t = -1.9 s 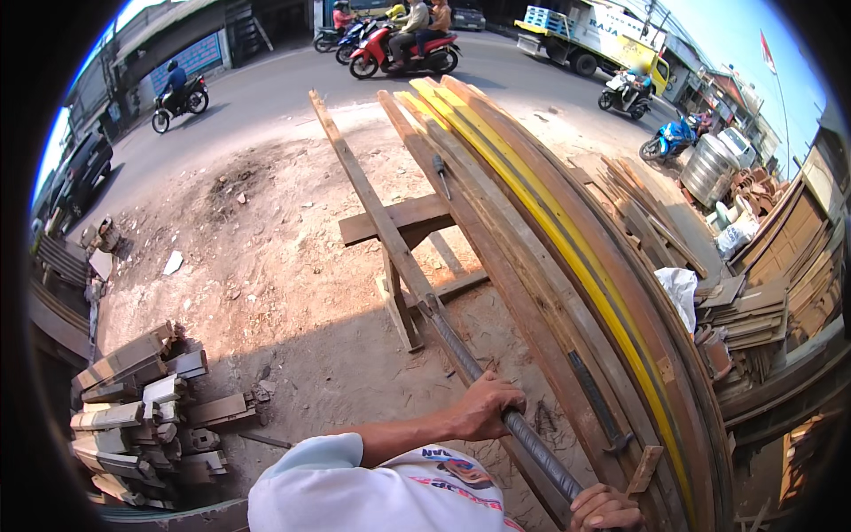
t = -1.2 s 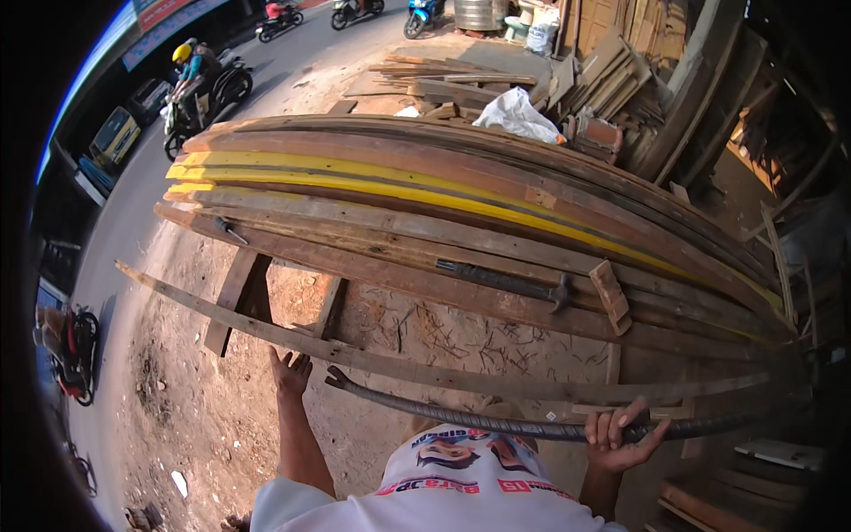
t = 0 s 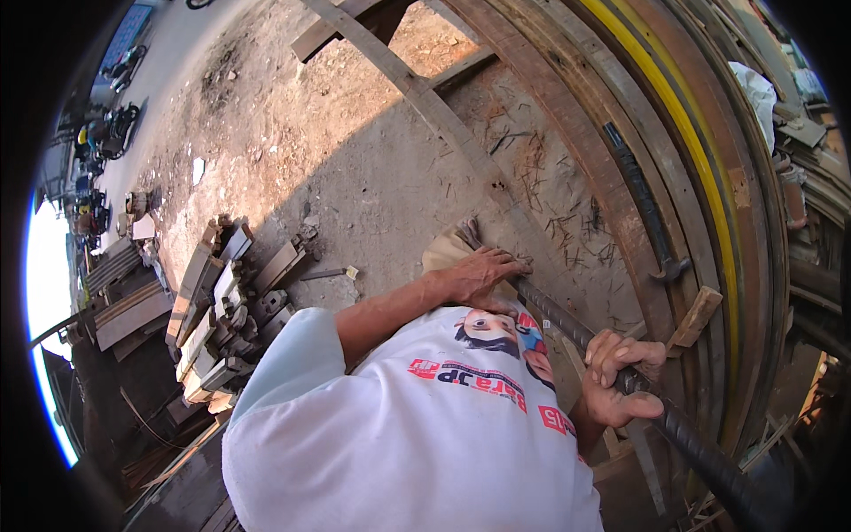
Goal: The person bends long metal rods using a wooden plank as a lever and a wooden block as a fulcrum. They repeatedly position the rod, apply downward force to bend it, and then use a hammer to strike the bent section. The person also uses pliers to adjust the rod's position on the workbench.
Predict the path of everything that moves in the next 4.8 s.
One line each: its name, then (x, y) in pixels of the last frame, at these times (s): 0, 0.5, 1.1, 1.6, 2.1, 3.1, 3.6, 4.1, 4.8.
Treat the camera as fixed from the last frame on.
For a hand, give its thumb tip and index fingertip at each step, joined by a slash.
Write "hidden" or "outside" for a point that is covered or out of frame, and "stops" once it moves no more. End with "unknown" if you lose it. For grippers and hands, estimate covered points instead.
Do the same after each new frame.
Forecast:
ribbed steel crowbar: (585, 342) (535, 312) (402, 169) outside outside outside (292, 1) (313, 33) (333, 51)
left hand: (514, 306)/(527, 262) (503, 270)/(490, 257) (441, 136)/(415, 131) (352, 9)/(337, 8) outside (384, 13)/outside (380, 110)/(399, 83) (419, 157)/(438, 141) (424, 185)/(463, 175)
right hand: (657, 423)/(628, 353) (694, 529)/(679, 473) outside unknown

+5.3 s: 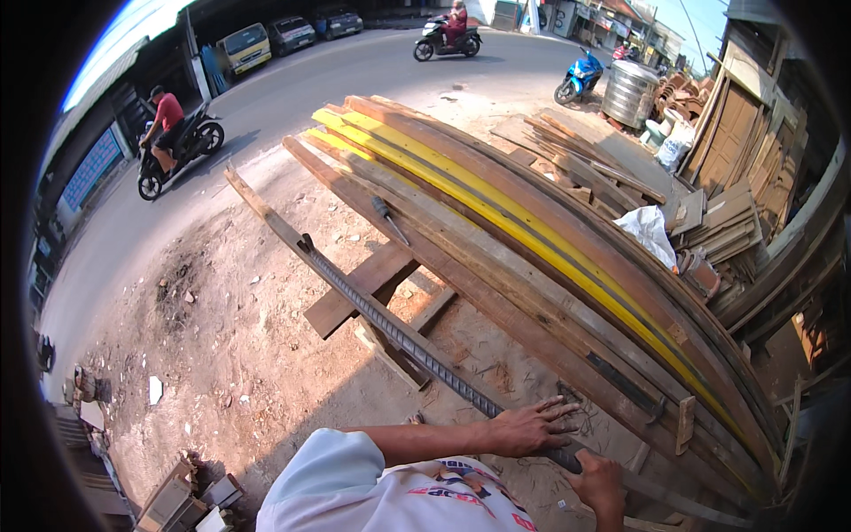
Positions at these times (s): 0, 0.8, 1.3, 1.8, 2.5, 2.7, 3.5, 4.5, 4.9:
ribbed steel crowbar: (419, 354) (419, 362) (400, 352) (394, 356) (396, 350) (412, 349) (446, 379) (465, 398) (445, 372)
short wooden block: (685, 424) (685, 424) (685, 424) (685, 424) (685, 424) (685, 424) (677, 420) (680, 354) (524, 256)
left hand: (549, 447)/(570, 437) (530, 443)/(557, 434) (528, 449)/(546, 435) (518, 448)/(533, 440) (533, 449)/(545, 440) (532, 455)/(549, 436) (666, 430)/(651, 436) (684, 330)/(685, 339) (511, 223)/(522, 223)
right hand: (559, 473)/(581, 462) (551, 466)/(562, 455) (532, 463)/(550, 451) (532, 461)/(543, 451) (535, 460)/(553, 448) (542, 458)/(554, 445) (527, 459)/(532, 448) (528, 456)/(538, 440) (498, 466)/(510, 454)

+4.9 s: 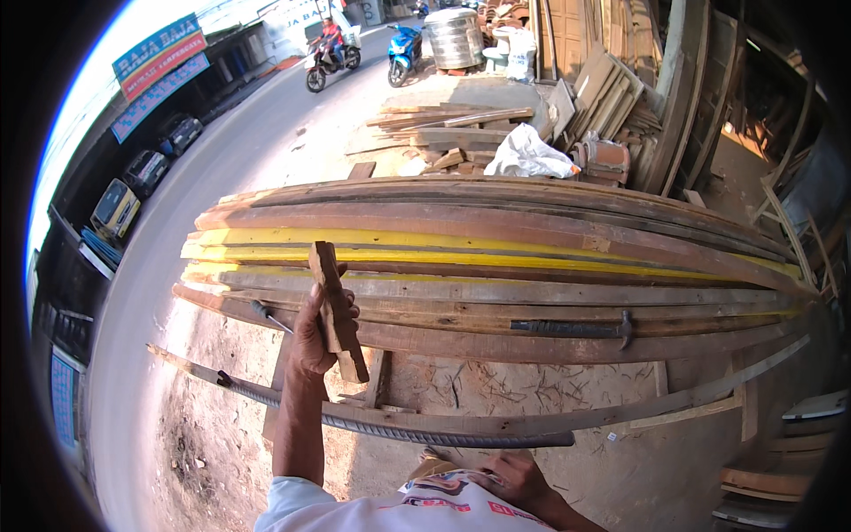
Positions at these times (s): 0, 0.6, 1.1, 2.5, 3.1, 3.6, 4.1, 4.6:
ribbed steel crowbar: (372, 430) (327, 420) (306, 427) (253, 361) (262, 395) (276, 400) (279, 407) (330, 435)
short wooden block: (338, 313) (268, 445) (309, 484) (254, 405) (249, 391) (254, 391) (250, 395) (260, 394)
left hand: (313, 287)/(340, 267) (266, 441)/(275, 430) (316, 475)/(324, 470) (268, 405)/(262, 410) (264, 404)/(255, 405) (268, 404)/(256, 403) (264, 404)/(253, 403) (271, 409)/(255, 379)
right hand: (472, 486)/(481, 468) (447, 424)/(439, 419) (412, 433)/(414, 412) (133, 320)/(173, 329) (378, 394)/(376, 401) (427, 408)/(421, 415) (449, 435)/(437, 440) (525, 511)/(502, 511)

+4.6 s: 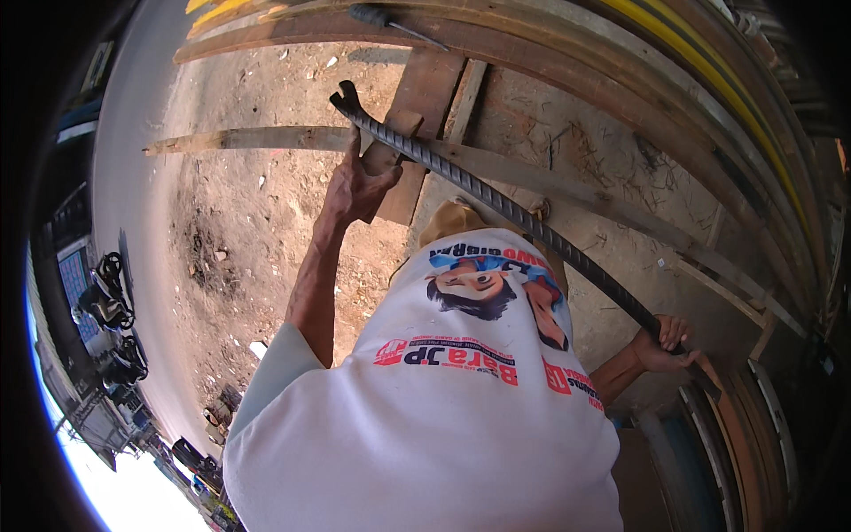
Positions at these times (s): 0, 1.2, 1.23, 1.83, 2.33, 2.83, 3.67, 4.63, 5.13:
ribbed steel crowbar: (519, 217) (587, 233) (586, 229) (625, 258) (655, 294) (640, 328) (222, 110) (114, 145) (117, 158)
short wooden block: (386, 153) (469, 110) (472, 110) (579, 147) (600, 228) (618, 269) (225, 193) (194, 141) (193, 142)
left hand: (395, 174)/(353, 128) (468, 90)/(486, 104) (471, 89)/(491, 103) (563, 178)/(555, 135) (581, 242)/(608, 202) (584, 272)/(636, 220) (218, 177)/(221, 177) (203, 147)/(198, 152) (198, 147)/(198, 156)
right hand: (702, 348)/(685, 341) (698, 358)/(692, 347) (699, 356)/(693, 346) (726, 362)/(718, 350) (736, 481)/(732, 453) outside unknown

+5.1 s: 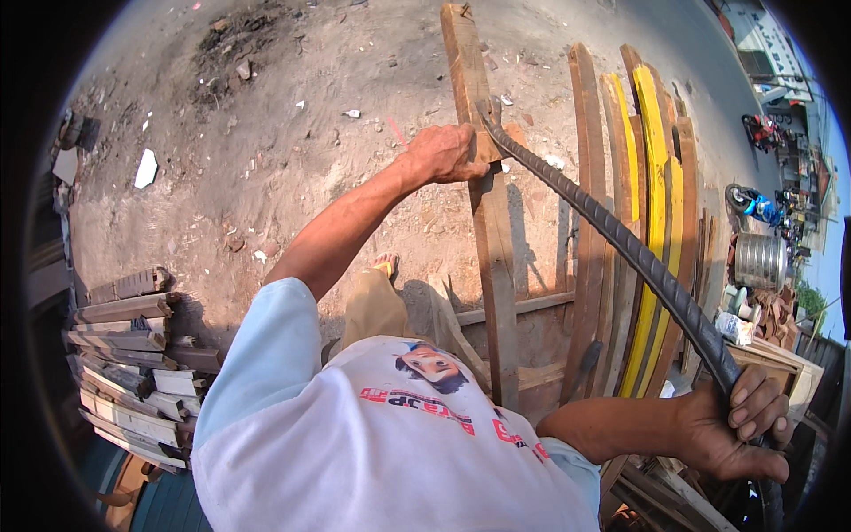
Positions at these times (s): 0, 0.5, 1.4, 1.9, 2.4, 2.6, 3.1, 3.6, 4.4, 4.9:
ribbed steel crowbar: (625, 243) (614, 274) (511, 355) (544, 443) (538, 444) (552, 453) (601, 445) (637, 331) (612, 125) (595, 161)
short wooden block: (488, 144) (468, 131) (493, 134) (574, 315) (546, 402) (532, 400) (579, 418) (602, 353) (566, 109) (551, 124)
left hand: (485, 167)/(459, 141) (464, 162)/(442, 128) (468, 143)/(494, 116) (555, 324)/(583, 299) (544, 418)/(539, 394) (527, 417)/(534, 389) (561, 424)/(598, 412) (574, 366)/(643, 335) (552, 152)/(586, 113) (544, 166)/(561, 125)
right hand: (794, 460)/(774, 430) outside (554, 490)/(548, 482) (548, 504)/(541, 487) (566, 475)/(558, 467) (587, 498)/(579, 483) outside outside outside/(768, 472) (690, 524)/(719, 468)

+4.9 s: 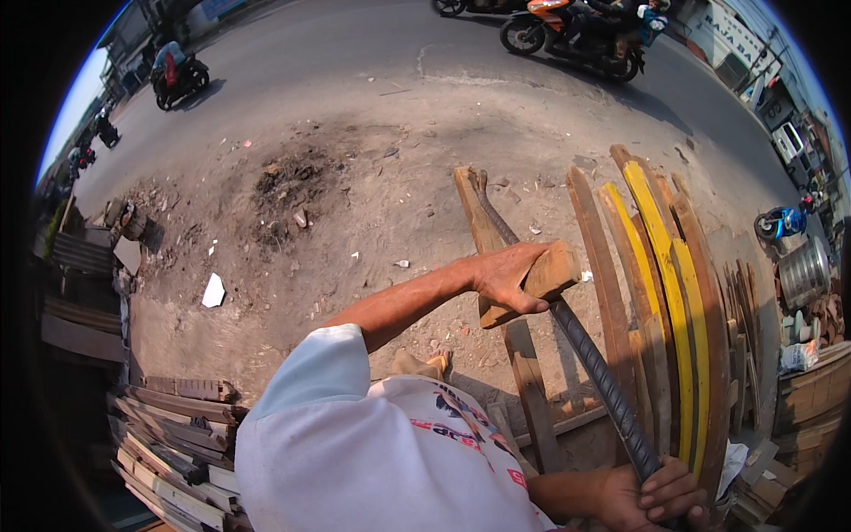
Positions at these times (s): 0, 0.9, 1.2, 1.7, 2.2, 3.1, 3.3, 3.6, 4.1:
ribbed steel crowbar: (558, 309) (554, 317) (537, 332) (538, 343) (550, 385) (538, 369) (530, 365) (532, 370) (531, 345)
short wooden block: (543, 277) (546, 293) (535, 306) (543, 333) (536, 333) (532, 346) (529, 352) (530, 346) (504, 365)
left hand: (540, 312)/(553, 273) (545, 323)/(551, 284) (535, 333)/(541, 297) (529, 357)/(547, 329) (525, 359)/(541, 332) (519, 362)/(547, 335) (516, 365)/(543, 342) (518, 364)/(541, 334) (507, 390)/(502, 347)
right hand: outside/(706, 505) (648, 510)/(655, 477) (601, 502)/(600, 471) (585, 500)/(585, 478) (558, 470)/(582, 466) (548, 458)/(569, 464) (537, 455)/(556, 461) (538, 451)/(556, 456) (540, 419)/(561, 410)

